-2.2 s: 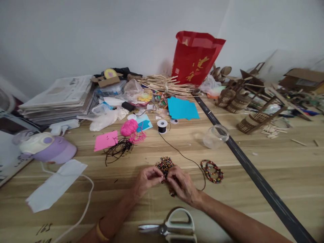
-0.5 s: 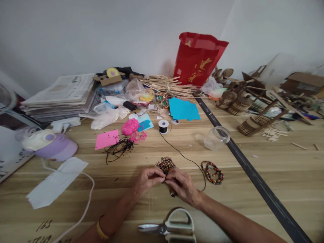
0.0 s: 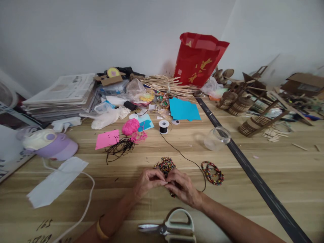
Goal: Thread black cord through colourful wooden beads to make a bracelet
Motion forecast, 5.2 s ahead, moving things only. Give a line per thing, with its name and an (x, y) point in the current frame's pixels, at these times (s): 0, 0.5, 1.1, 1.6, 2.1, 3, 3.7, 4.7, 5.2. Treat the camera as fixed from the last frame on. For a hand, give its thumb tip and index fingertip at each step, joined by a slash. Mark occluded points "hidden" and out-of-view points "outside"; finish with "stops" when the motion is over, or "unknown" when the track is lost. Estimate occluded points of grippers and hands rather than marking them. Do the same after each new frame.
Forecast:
small wooden bead: hidden hidden hidden hidden (153, 173) (160, 177) (161, 180) (164, 184) hidden
left hand: (166, 184)/(164, 184) (165, 184)/(163, 186) (161, 172)/(160, 175) (154, 170)/(155, 172) (150, 173)/(152, 175) (160, 177)/(159, 176) (162, 181)/(160, 178) (164, 185)/(162, 183) (162, 182)/(161, 184)
right hand: (167, 187)/(166, 185) (166, 191)/(168, 188) (167, 179)/(167, 180) (168, 176)/(167, 175) (168, 176)/(169, 179) (168, 178)/(167, 182) (167, 180)/(168, 185) (165, 188)/(165, 185) (165, 194)/(169, 192)

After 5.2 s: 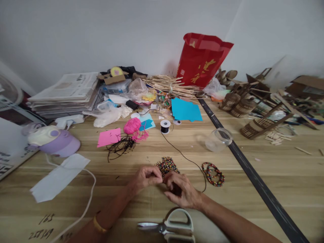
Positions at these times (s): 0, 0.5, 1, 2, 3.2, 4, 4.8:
left hand: (163, 181)/(161, 183) (166, 184)/(163, 186) (164, 182)/(162, 184) (153, 167)/(156, 167) (163, 181)/(162, 178) stops
right hand: (166, 194)/(169, 192) (167, 186)/(165, 187) (167, 184)/(164, 187) (167, 182)/(165, 185) stops

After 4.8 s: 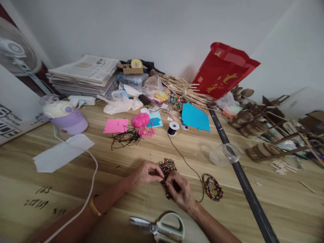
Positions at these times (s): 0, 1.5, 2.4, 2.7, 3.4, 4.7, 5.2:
small wooden bead: hidden hidden hidden hidden (156, 168) (160, 172) (163, 181)
left hand: (163, 181)/(163, 179) (167, 186)/(164, 186) (158, 163)/(158, 166) (155, 167)/(157, 168) (155, 168)/(156, 170) (161, 174)/(160, 172) (164, 181)/(163, 178)
right hand: (167, 182)/(168, 187) (164, 192)/(167, 188) (171, 181)/(169, 184) (171, 179)/(169, 183) (170, 180)/(169, 183) stops

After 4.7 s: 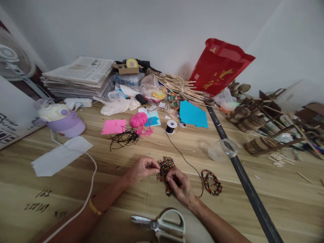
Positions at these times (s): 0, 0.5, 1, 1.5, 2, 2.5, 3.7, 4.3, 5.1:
small wooden bead: (159, 170) (162, 179) (162, 179) (163, 179) (163, 182) hidden hidden hidden hidden
left hand: (160, 172)/(159, 171) (163, 179)/(162, 176) (162, 179)/(162, 177) (163, 180)/(163, 179) (164, 183)/(162, 181) (163, 178)/(161, 179) (160, 189)/(158, 188) (167, 198)/(164, 197) (162, 205)/(157, 204)
right hand: (168, 177)/(168, 182) (168, 179)/(167, 183) (167, 180)/(167, 184) (166, 180)/(167, 184) (164, 184)/(166, 183) (166, 186)/(166, 188) (180, 191)/(177, 193) (180, 196)/(173, 199) (181, 199)/(175, 201)

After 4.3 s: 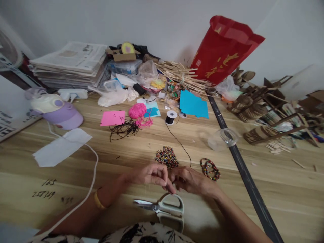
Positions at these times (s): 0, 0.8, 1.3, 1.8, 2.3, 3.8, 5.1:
black cord strung with colourful beads: (169, 181) (167, 177) (166, 177) (165, 185) (164, 184) (162, 183) (161, 183)
left hand: (167, 184)/(164, 184) (162, 190)/(158, 190) (159, 186)/(156, 187) (153, 172)/(151, 173) (161, 163)/(158, 164) (152, 155)/(153, 156) (157, 159)/(157, 160)

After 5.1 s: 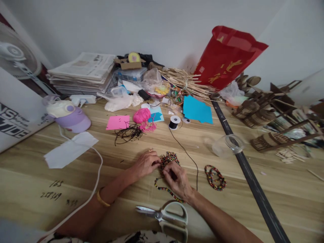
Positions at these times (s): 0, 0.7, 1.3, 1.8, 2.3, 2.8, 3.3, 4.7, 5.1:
small wooden bead: (160, 163) (162, 165) (163, 167) (163, 168) (163, 168) (163, 169) hidden hidden hidden
left hand: (160, 164)/(160, 165) (163, 167)/(161, 165) (162, 169)/(161, 166) (162, 169)/(162, 166) (162, 170)/(163, 167) (163, 171)/(162, 169) (164, 170)/(162, 170) (160, 165)/(159, 166) (160, 167)/(159, 169)

